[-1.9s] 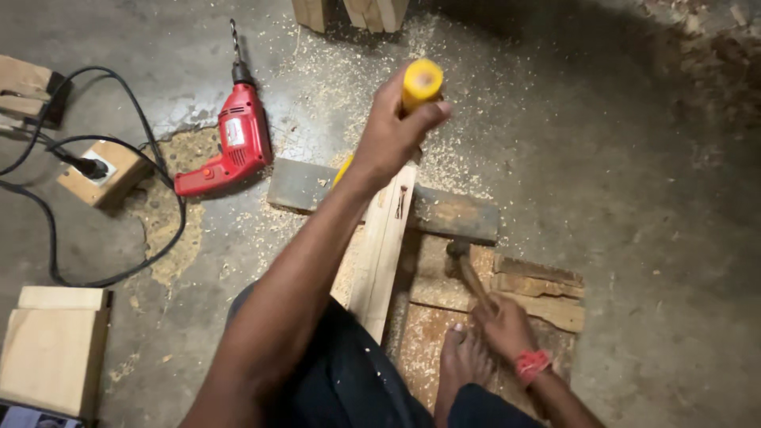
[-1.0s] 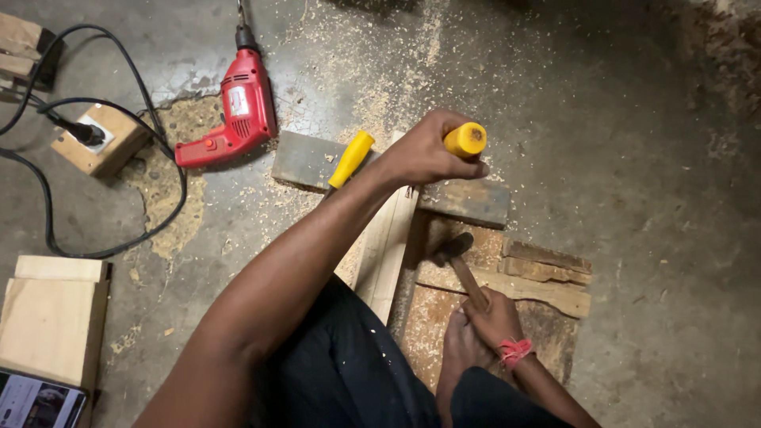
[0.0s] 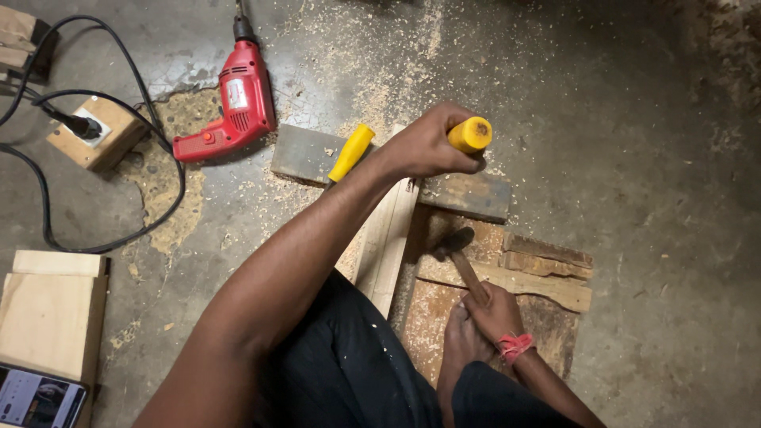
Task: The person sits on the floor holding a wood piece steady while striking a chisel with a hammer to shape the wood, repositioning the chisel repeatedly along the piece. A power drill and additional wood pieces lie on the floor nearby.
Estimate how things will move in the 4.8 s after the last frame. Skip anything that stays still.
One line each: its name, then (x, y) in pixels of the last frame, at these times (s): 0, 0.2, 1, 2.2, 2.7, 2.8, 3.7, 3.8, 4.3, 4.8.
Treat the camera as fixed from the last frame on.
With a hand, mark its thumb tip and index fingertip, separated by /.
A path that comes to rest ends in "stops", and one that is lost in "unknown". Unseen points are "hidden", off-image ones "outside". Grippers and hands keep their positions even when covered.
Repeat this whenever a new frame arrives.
yellow-handled chisel: (465, 138) (464, 139) (462, 135) (470, 114) (466, 116) (464, 122) (460, 119) (458, 127) (454, 138) (449, 143)
wooden-handled hammer: (467, 272) (468, 272) (469, 270) (547, 119) (563, 101) (512, 123) (520, 114) (509, 128) (499, 144) (489, 153)
left hand: (479, 167)/(473, 157) (477, 168)/(472, 158) (474, 165)/(471, 153) (480, 144)/(480, 115) (478, 144)/(474, 111) (476, 146)/(476, 121) (474, 151)/(469, 136) (471, 153)/(471, 133) (465, 158)/(459, 149) (467, 176)/(470, 164)
right hand: (464, 295)/(472, 299) (464, 296)/(472, 301) (465, 291)/(474, 299) (541, 162)/(562, 165) (555, 147)/(570, 150) (532, 157)/(545, 156) (537, 144)/(554, 156) (526, 167)/(541, 170) (519, 174)/(534, 166) (508, 185)/(518, 183)

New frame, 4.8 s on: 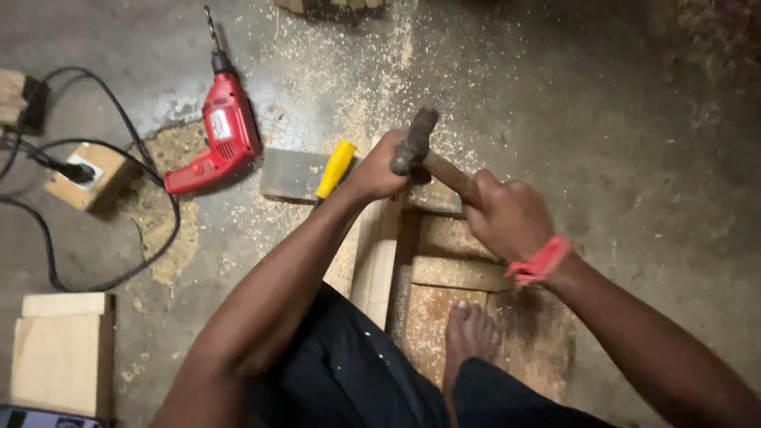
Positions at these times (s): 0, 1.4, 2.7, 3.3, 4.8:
yellow-handled chisel: (411, 164) (454, 131) (449, 143) (447, 143) (410, 171)
wooden-handled hammer: (447, 171) (559, 200) (495, 152) (510, 135) (485, 255)
left hand: (431, 193)/(433, 182) (467, 155)/(457, 151) (472, 162)/(463, 151) (464, 166)/(453, 156) (418, 184)/(409, 176)
right hand: (468, 199)/(477, 196) (531, 232)/(540, 250) (516, 179)/(532, 171) (528, 186)/(537, 191) (462, 282)/(468, 292)

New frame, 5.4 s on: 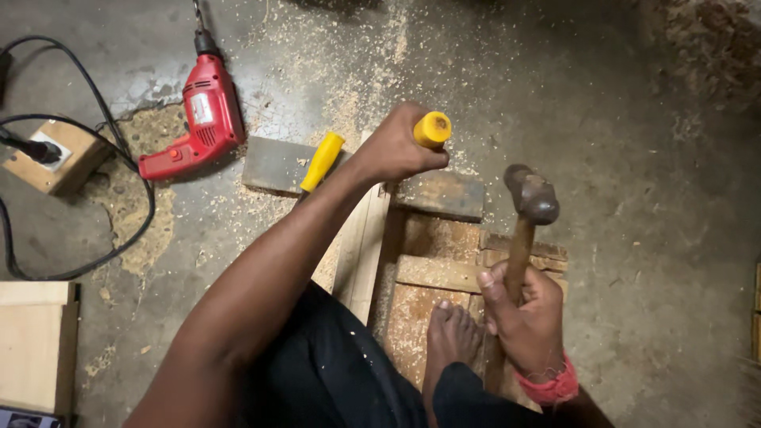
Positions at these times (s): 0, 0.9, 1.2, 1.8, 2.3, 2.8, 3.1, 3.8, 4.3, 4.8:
yellow-handled chisel: (429, 132) (419, 141) (415, 145) (417, 142) (404, 154) (397, 158) (409, 148) (418, 125) (424, 137) (422, 142)
wooden-handled hammer: (520, 250) (525, 191) (454, 163) (503, 147) (439, 168) (436, 171) (441, 158) (513, 245) (507, 247) (504, 244)
left hand: (442, 158)/(431, 153) (433, 164)/(423, 157) (425, 163)/(426, 157) (432, 164)/(423, 158) (424, 163)/(411, 160) (416, 154)/(407, 164) (418, 168)/(417, 163) (431, 153)/(418, 149) (436, 161)/(424, 156) (434, 167)/(422, 163)
right hand: (482, 278)/(487, 283) (505, 226)/(525, 186) (469, 205)/(473, 136) (492, 185)/(524, 114) (464, 199)/(453, 137) (458, 194)/(454, 140) (465, 198)/(466, 166) (484, 273)/(489, 252) (477, 276)/(481, 253) (473, 277)/(478, 252)

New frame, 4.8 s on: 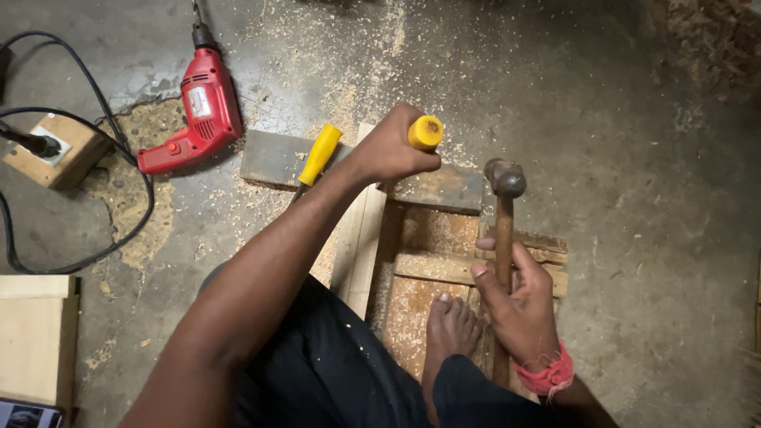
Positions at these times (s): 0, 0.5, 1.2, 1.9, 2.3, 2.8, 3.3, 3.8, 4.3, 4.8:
yellow-handled chisel: (422, 134) (418, 136) (412, 151) (405, 150) (399, 152) (395, 155) (396, 105) (411, 120) (418, 125) (420, 134)
wooden-handled hammer: (504, 235) (530, 191) (487, 153) (533, 132) (550, 108) (572, 101) (450, 213) (496, 237) stops
left hand: (434, 159)/(422, 155) (435, 157)/(424, 142) (427, 173)/(418, 165) (418, 170)/(406, 163) (413, 172)/(401, 168) (407, 178)/(395, 169) (425, 116)/(420, 122) (433, 144)/(421, 139) (431, 150)/(421, 145) (431, 157)/(425, 148)
right hand: (474, 268)/(478, 244) (505, 219)/(510, 200) (473, 193)/(480, 175) (504, 176)/(508, 160) (518, 172)/(519, 152) (520, 163)/(523, 155) (444, 250)/(445, 244) (467, 269)/(470, 255) stops

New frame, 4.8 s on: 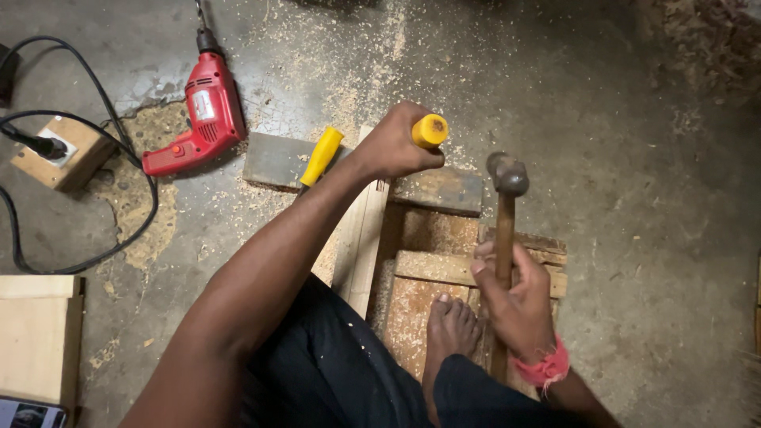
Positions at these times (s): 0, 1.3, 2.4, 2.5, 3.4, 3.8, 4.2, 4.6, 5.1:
yellow-handled chisel: (427, 133) (410, 138) (398, 126) (402, 107) (420, 152) (410, 152) (398, 153) (400, 141) (381, 83)
wooden-handled hammer: (504, 233) (471, 142) (478, 218) (484, 215) (520, 198) (481, 159) (485, 140) (445, 197) (454, 263)
left hand: (438, 156)/(431, 147) (426, 158)/(416, 150) (423, 152)/(416, 136) (424, 125)/(415, 120) (433, 171)/(423, 166) (423, 172)/(415, 165) (414, 175)/(407, 164) (422, 146)/(412, 147) (411, 114)/(399, 97)
right hand: (477, 264)/(480, 250) (481, 187)/(489, 170) (454, 253)/(455, 247) (458, 256)/(459, 249) (490, 234)/(493, 226) (481, 205)/(487, 195) (477, 182)/(481, 168) (457, 233)/(466, 228) (458, 294)/(461, 291)

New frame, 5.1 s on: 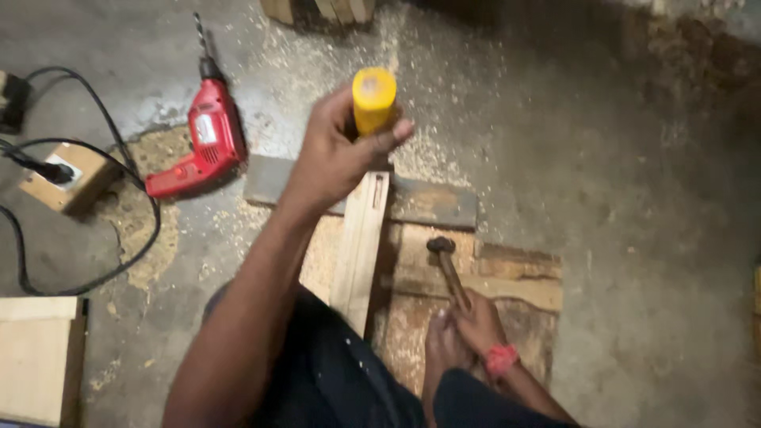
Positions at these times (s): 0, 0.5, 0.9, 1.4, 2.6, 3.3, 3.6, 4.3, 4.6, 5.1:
yellow-handled chisel: (373, 107) (380, 151) (377, 153) (379, 155) (380, 157) (390, 169) (391, 170) (401, 165) stops
wooden-handled hammer: (452, 277) (452, 276) (452, 274) (460, 255) (463, 190) (425, 178) (426, 178) (440, 172) (470, 152) (577, 161)
left hand: (402, 135)/(391, 120) (401, 168)/(398, 160) (399, 173)/(394, 163) (403, 175)/(396, 166) (404, 176)/(396, 166) (413, 183)/(418, 160) (410, 178)/(413, 159) (419, 188)/(420, 163) (418, 187)/(414, 166) (418, 187)/(417, 169)
right hand: (456, 308)/(459, 304) (452, 310)/(454, 308) (453, 307)/(456, 307) (456, 289)/(460, 287) (467, 230)/(476, 217) (461, 215)/(469, 201) (457, 213)/(467, 194) (461, 210)/(468, 195) (476, 204)/(481, 194) (497, 179)/(495, 172)

